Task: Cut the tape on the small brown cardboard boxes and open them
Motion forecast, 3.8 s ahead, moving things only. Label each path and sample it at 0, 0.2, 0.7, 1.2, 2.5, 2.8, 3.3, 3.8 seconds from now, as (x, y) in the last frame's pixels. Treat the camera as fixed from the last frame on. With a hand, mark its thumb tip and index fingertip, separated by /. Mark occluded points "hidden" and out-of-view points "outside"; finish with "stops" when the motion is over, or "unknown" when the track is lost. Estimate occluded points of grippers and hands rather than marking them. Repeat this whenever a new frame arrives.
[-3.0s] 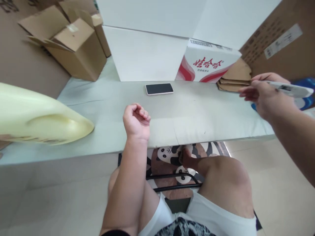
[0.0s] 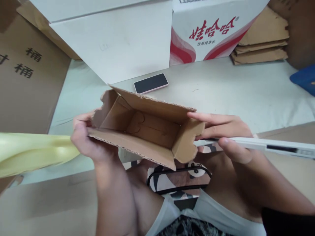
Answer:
white utility knife: (263, 146) (255, 144) (225, 130) (235, 124) (223, 128) (223, 128) stops
left hand: (81, 121)/(97, 124) (82, 121)/(101, 121) (63, 125)/(105, 125) (80, 119)/(104, 122) (95, 118)/(106, 122) stops
right hand: (212, 141)/(194, 145) (204, 138)/(183, 138) (199, 131)/(174, 135) (252, 104)/(201, 128) (223, 118)/(186, 138) (218, 119)/(185, 139) (216, 120)/(184, 139) (214, 119)/(184, 139)

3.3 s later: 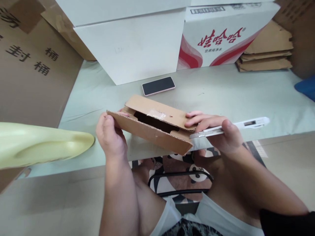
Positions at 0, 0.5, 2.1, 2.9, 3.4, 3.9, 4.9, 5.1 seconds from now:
small brown cardboard box: (154, 126) (155, 126) (161, 125) (147, 118) (156, 103) (155, 102) (169, 117) (165, 125)
white utility knife: (232, 128) (231, 128) (238, 119) (209, 120) (213, 126) (207, 128) (209, 133) (201, 145)
left hand: (110, 114)/(120, 119) (110, 113)/(120, 119) (127, 116)/(130, 108) unknown
right hand: (227, 120)/(194, 138) (225, 119)/(194, 138) (229, 102)/(207, 114) (187, 113)/(190, 111) (185, 120)/(193, 108) (185, 127)/(186, 112) (187, 132)/(185, 121) (179, 144)/(173, 135)

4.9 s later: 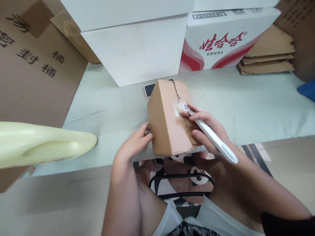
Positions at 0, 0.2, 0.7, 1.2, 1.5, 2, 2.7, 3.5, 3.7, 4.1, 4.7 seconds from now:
small brown cardboard box: (171, 118) (167, 126) (171, 149) (178, 152) (177, 151) (178, 152) (178, 152) (179, 154) stops
white utility knife: (212, 134) (203, 146) (222, 155) (234, 149) (231, 148) (230, 159) (223, 161) (234, 151) (235, 149) (225, 158) (235, 140)
left hand: (153, 133)/(153, 126) (142, 118)/(134, 105) (149, 123)/(145, 110) (154, 125)/(152, 112) (154, 125)/(152, 112) (155, 125)/(152, 112) (154, 124)/(153, 112) stops
right hand: (189, 133)/(187, 122) (182, 146)/(176, 136) (192, 140)/(193, 140) (188, 132)/(183, 132) (187, 135)/(182, 136) (187, 140)/(184, 143) (183, 140)/(179, 144) (190, 140)/(188, 146) (190, 139)/(188, 146) (182, 143)/(183, 150) (190, 137)/(194, 146)

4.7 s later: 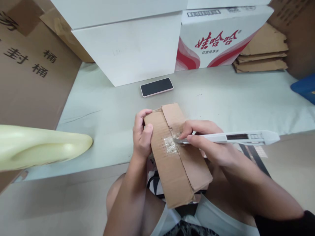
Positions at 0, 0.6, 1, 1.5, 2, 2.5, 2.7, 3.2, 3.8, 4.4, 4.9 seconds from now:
white utility knife: (229, 138) (224, 148) (224, 139) (225, 131) (227, 139) (223, 143) (224, 138) (227, 129) (229, 127) (228, 128) (224, 129)
right hand: (185, 136)/(189, 146) (180, 141)/(179, 149) (179, 138)/(183, 149) (187, 139)/(187, 150) (182, 143)/(189, 154) (179, 147)/(186, 159) (183, 146)/(190, 157) (190, 140)/(189, 151) (191, 135)/(191, 147) (191, 131)/(190, 143) (190, 129)/(186, 140)

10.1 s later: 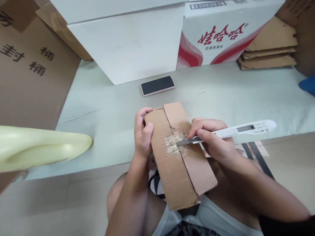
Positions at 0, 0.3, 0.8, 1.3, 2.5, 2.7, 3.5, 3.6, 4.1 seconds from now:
small brown cardboard box: (180, 155) (179, 155) (179, 155) (179, 155) (180, 155) (180, 155) (171, 148) (165, 147) (152, 158)
white utility knife: (229, 132) (229, 132) (229, 133) (228, 132) (229, 132) (229, 132) (223, 129) (212, 127) (196, 131)
left hand: (151, 123)/(151, 111) (152, 123)/(151, 111) (152, 123)/(151, 111) (152, 124)/(151, 111) (152, 123)/(151, 111) (152, 123)/(151, 111) (138, 117)/(145, 115) (133, 116)/(140, 116) (125, 121)/(131, 122)
right hand: (192, 131)/(188, 142) (192, 131)/(188, 142) (192, 131)/(188, 142) (192, 131)/(188, 142) (193, 132)/(189, 143) (194, 133)/(190, 143) (190, 115)/(191, 113) (185, 117)/(185, 114) (174, 127)/(180, 124)

